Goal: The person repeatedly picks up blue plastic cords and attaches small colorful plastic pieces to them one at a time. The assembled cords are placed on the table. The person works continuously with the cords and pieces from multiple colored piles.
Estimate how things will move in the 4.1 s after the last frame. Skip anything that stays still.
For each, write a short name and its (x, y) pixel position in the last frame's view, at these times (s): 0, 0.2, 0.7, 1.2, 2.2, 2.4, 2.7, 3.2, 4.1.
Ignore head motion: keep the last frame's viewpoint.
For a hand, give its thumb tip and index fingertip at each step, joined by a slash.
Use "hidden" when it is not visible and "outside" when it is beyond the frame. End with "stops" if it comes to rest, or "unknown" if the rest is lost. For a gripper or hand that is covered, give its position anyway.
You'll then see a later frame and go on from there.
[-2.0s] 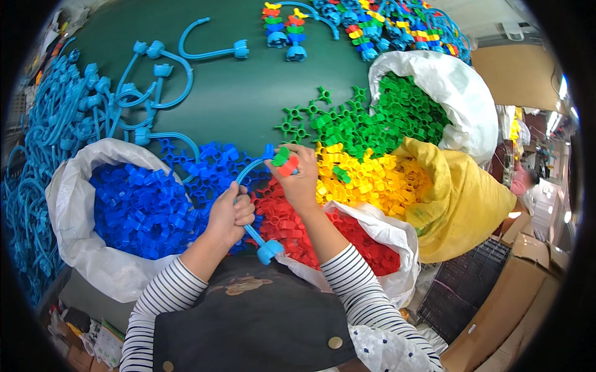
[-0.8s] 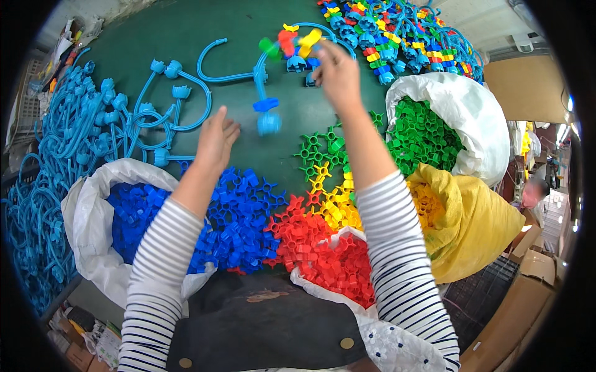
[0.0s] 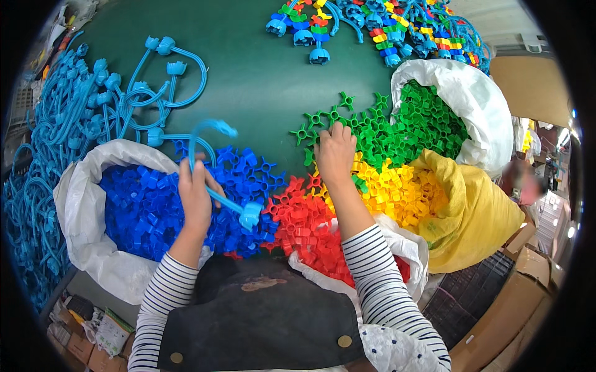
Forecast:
light blue curved cord: (195, 177) (207, 190) (210, 185) (229, 191) (250, 204) (237, 203) (236, 194) (232, 173) (307, 1)
green plastic star piece: hidden (282, 171) hidden hidden (307, 173) (254, 155) (249, 157) (243, 129) hidden
blue plastic star piece: hidden hidden hidden hidden (297, 164) (242, 166) (244, 166) (239, 142) hidden
yellow plastic star piece: hidden hidden hidden hidden (286, 157) (241, 181) (240, 176) (234, 153) (287, 26)
red plastic star piece: hidden hidden hidden hidden hidden hidden (286, 156) (290, 124) hidden
left hand: (198, 161)/(204, 158) (208, 179)/(217, 179) (210, 173)/(219, 175) (232, 178)/(239, 180) (255, 191)/(263, 194) (238, 186)/(248, 190) (239, 180)/(247, 184) (236, 159)/(247, 164) (204, 112)/(200, 94)
right hand: (321, 142)/(324, 140) (291, 172)/(291, 165) (282, 182)/(284, 180) (326, 168)/(323, 161) (289, 179)/(297, 159) (289, 187)/(296, 173) (284, 169)/(294, 155) (286, 137)/(298, 122) (345, 37)/(361, 24)

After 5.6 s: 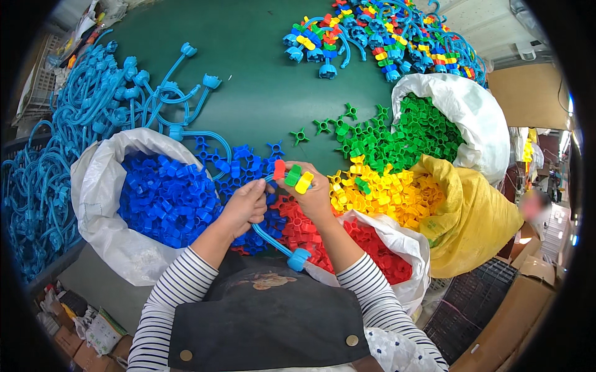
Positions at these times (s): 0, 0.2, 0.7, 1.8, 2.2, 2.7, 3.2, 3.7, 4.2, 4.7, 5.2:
light blue curved cord: (251, 205) (250, 199) (235, 196) (245, 171) (281, 44) (328, 16) stops
light blue curved cord: (158, 91) (158, 91) (158, 91) (158, 91) (158, 91) (163, 93) (188, 150) (205, 210) (220, 189) (240, 196) (234, 204)
red plastic star piece: (279, 170) (270, 164) (237, 180) (252, 158) (274, 87) (297, 10) (297, 10) hidden hidden hidden hidden
green plastic star piece: (293, 175) (283, 168) (240, 171) (258, 147) (274, 78) (305, 10) (305, 10) hidden hidden hidden hidden
yellow plastic star piece: (304, 182) (294, 175) (246, 164) (267, 145) (272, 70) (311, 11) (311, 11) hidden hidden hidden hidden
blue plastic star piece: hidden hidden hidden (277, 140) (273, 59) (319, 10) (319, 10) hidden hidden hidden hidden
blue plastic star piece: hidden hidden hidden hidden hidden hidden hidden (307, 146) (327, 175) (308, 182) (268, 162)
green plastic star piece: hidden hidden hidden hidden hidden hidden hidden hidden hidden (301, 171) (243, 177)
yellow plastic star piece: hidden hidden hidden hidden hidden hidden hidden hidden hidden (293, 164) (237, 185)
left hand: (259, 178)/(268, 189) (249, 187)/(260, 192) (231, 182)/(242, 188) (247, 163)/(255, 170) (212, 136)/(190, 116) (179, 94)/(175, 85) (198, 132)/(200, 123) (199, 173)/(212, 171) (218, 181)/(230, 177) (237, 182)/(250, 186) (232, 187)/(244, 194)
right hand: (280, 182)/(287, 166) (268, 185)/(277, 159) (284, 175)/(288, 162) (285, 152)/(290, 134) (320, 50)/(321, 50) (329, 136)/(335, 124) (283, 156)/(275, 142) (314, 151)/(309, 137) (325, 181)/(332, 173) (288, 177)/(296, 161) (292, 184)/(294, 159)

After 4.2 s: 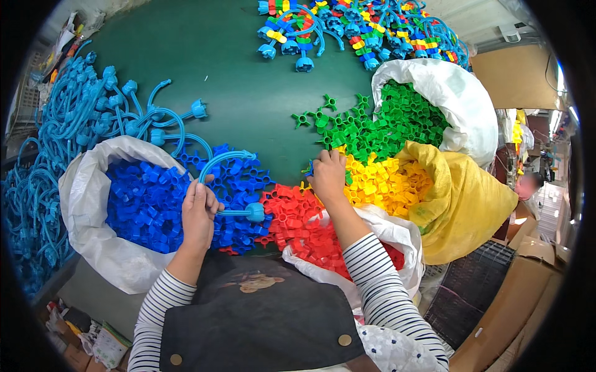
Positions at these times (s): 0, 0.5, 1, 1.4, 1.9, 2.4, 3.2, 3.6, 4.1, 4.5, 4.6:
light blue curved cord: (201, 191) (223, 196) (217, 205) (221, 204) (221, 201) (224, 201) (234, 194) (265, 29) hidden hidden hidden
light blue curved cord: (178, 119) (178, 119) (178, 119) (178, 119) (178, 119) (178, 119) (178, 119) (178, 119) (185, 103) (188, 180) (189, 185)
blue plastic star piece: (310, 168) (289, 177) (249, 160) hidden hidden hidden hidden hidden hidden hidden hidden
green plastic star piece: hidden (282, 166) (225, 177) (229, 179) (231, 176) (232, 177) (244, 169) (260, 62) hidden hidden hidden
yellow plastic star piece: hidden (273, 160) (220, 185) (224, 187) (226, 185) (226, 185) (235, 176) (260, 71) hidden hidden hidden
blue plastic star piece: hidden hidden hidden (278, 170) (281, 175) (271, 169) (252, 157) (259, 53) hidden hidden hidden
red plastic star piece: hidden hidden hidden hidden hidden hidden (264, 157) (257, 30) hidden hidden hidden
left hand: (199, 183)/(211, 178) (219, 183)/(233, 185) (215, 187)/(227, 193) (217, 189)/(228, 196) (219, 187)/(229, 193) (219, 187)/(229, 194) (233, 180)/(242, 188) (196, 154)/(177, 135) (199, 120)/(191, 111) (195, 182)/(192, 156) (204, 181)/(199, 160)
right hand: (309, 175)/(315, 166) (269, 173)/(276, 157) (275, 180)/(274, 155) (278, 180)/(283, 165) (276, 186)/(282, 170) (299, 190)/(299, 174) (268, 166)/(270, 150) (304, 29)/(307, 23) (304, 144)/(307, 135) (289, 164)/(290, 146) (288, 160)/(290, 142)

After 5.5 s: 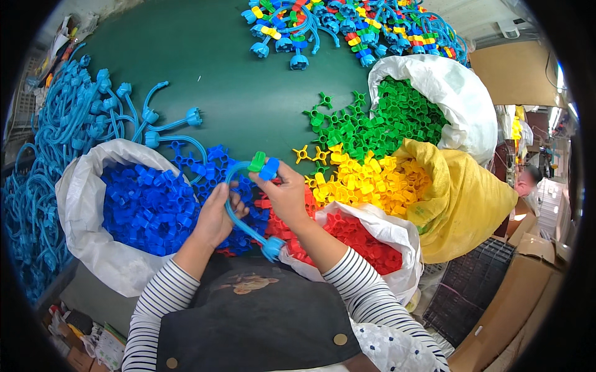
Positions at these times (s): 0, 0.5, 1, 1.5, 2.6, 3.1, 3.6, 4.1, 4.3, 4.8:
light blue curved cord: (227, 195) (217, 196) (222, 196) (206, 167) (302, 9) hidden hidden hidden hidden hidden
light blue curved cord: hidden hidden hidden hidden (182, 126) (142, 133) (190, 187) (209, 192) (231, 199) (218, 198)
tangle of light blue cords: (149, 121) (149, 121) (149, 121) (149, 121) (166, 113) stops
green plastic star piece: (257, 162) (240, 163) (246, 158) (211, 152) hidden hidden hidden hidden hidden hidden
blue plastic star piece: (270, 169) (250, 167) (254, 160) (216, 145) hidden hidden hidden hidden hidden hidden
yellow plastic star piece: (302, 154) (277, 175) (283, 167) (250, 140) hidden hidden hidden hidden hidden hidden
red plastic star piece: hidden hidden (272, 162) (230, 141) hidden hidden hidden hidden hidden hidden
yellow plastic star piece: hidden hidden hidden hidden hidden (299, 169) (279, 170) (283, 172) (282, 175) (230, 176)
red plastic star piece: hidden hidden hidden hidden hidden hidden hidden (274, 167) (274, 169) (223, 184)
left hand: (223, 180)/(235, 186) (213, 190)/(222, 196) (219, 189)/(227, 195) (213, 160)/(218, 166) (193, 130)/(177, 108) (150, 136)/(144, 127) (197, 183)/(190, 180) (207, 186)/(218, 190) (230, 191)/(240, 199) (216, 189)/(225, 197)
right hand: (253, 178)/(257, 164) (283, 177)/(285, 173) (272, 172)/(278, 160) (249, 151)/(257, 118) (316, 167)/(323, 154) (299, 172)/(303, 164) (277, 180)/(287, 170) (273, 179)/(281, 167) (268, 181)/(277, 168) (320, 158)/(324, 150)

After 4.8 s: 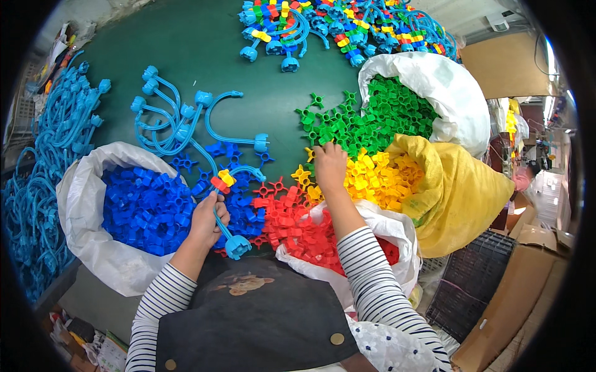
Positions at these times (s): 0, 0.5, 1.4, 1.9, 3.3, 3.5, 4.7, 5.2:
light blue curved cord: (215, 198) (215, 196) (211, 190) (219, 173) (282, 16) (287, 12) hidden hidden
bunch of cords with colorful pieces: (278, 30) (278, 30) (278, 30) (278, 30) (278, 30) (278, 30) (265, 76) (274, 80)
yellow plastic star piece: (226, 178) (225, 177) (220, 169) (226, 150) (265, 21) (267, 22) hidden hidden
red plastic star piece: (220, 185) (219, 184) (215, 177) (222, 159) (261, 28) (262, 28) hidden hidden
green plastic star piece: hidden hidden (267, 161) (251, 139) hidden hidden hidden hidden
blue plastic star piece: hidden hidden (257, 158) (245, 132) hidden hidden hidden hidden
left hand: (212, 190)/(221, 197) (211, 189)/(220, 197) (208, 186)/(218, 190) (215, 167)/(223, 173) (221, 133)/(203, 114) (217, 132)/(206, 123) (250, 61)/(239, 43) (224, 62)/(217, 53)
right hand: (314, 158)/(317, 149) (317, 171)/(309, 163) (260, 169)/(263, 153) (253, 146)/(253, 125) (265, 41)/(281, 18) (253, 77)/(255, 54) (285, 58)/(291, 38) (298, 58)/(300, 52)

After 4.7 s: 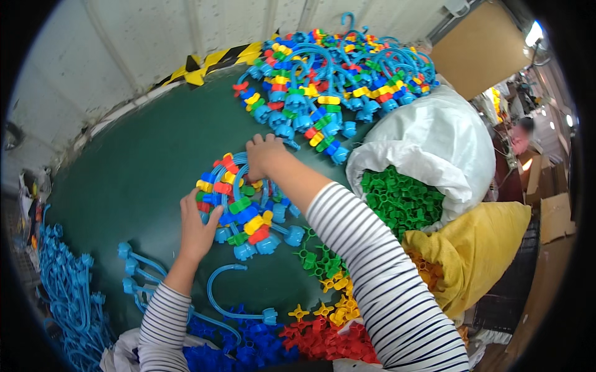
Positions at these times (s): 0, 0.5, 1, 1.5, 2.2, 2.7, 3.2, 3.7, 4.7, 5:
light blue curved cord: (212, 303) (212, 303) (212, 303) (212, 303) (212, 303) (212, 303) (214, 307) (219, 352) (251, 366) (245, 365)
bunch of cords with colorful pieces: (242, 205) (253, 207) (347, 14) (360, 59) (360, 59) hidden hidden hidden hidden hidden
green plastic star piece: hidden hidden hidden hidden hidden hidden hidden (306, 276) (273, 328) (242, 332)
blue plastic star piece: hidden hidden hidden hidden hidden hidden hidden hidden (261, 327) (241, 340)
left hand: (219, 209)/(197, 187) (192, 220)/(180, 203) (198, 217)/(184, 206) (202, 221)/(192, 210) (204, 216)/(193, 205) (228, 307)/(206, 294) (220, 299)/(200, 287) (219, 339)/(219, 328) (252, 342)/(261, 340) (241, 345)/(252, 346)
right hand: (255, 178)/(253, 145) (271, 183)/(269, 165) (380, 20)/(378, 23) (359, 53)/(380, 47) (362, 46)/(373, 46) (368, 244)/(372, 221) (327, 281)/(337, 247) (303, 285)/(307, 275) (271, 336)/(268, 320) (297, 308)/(289, 302)

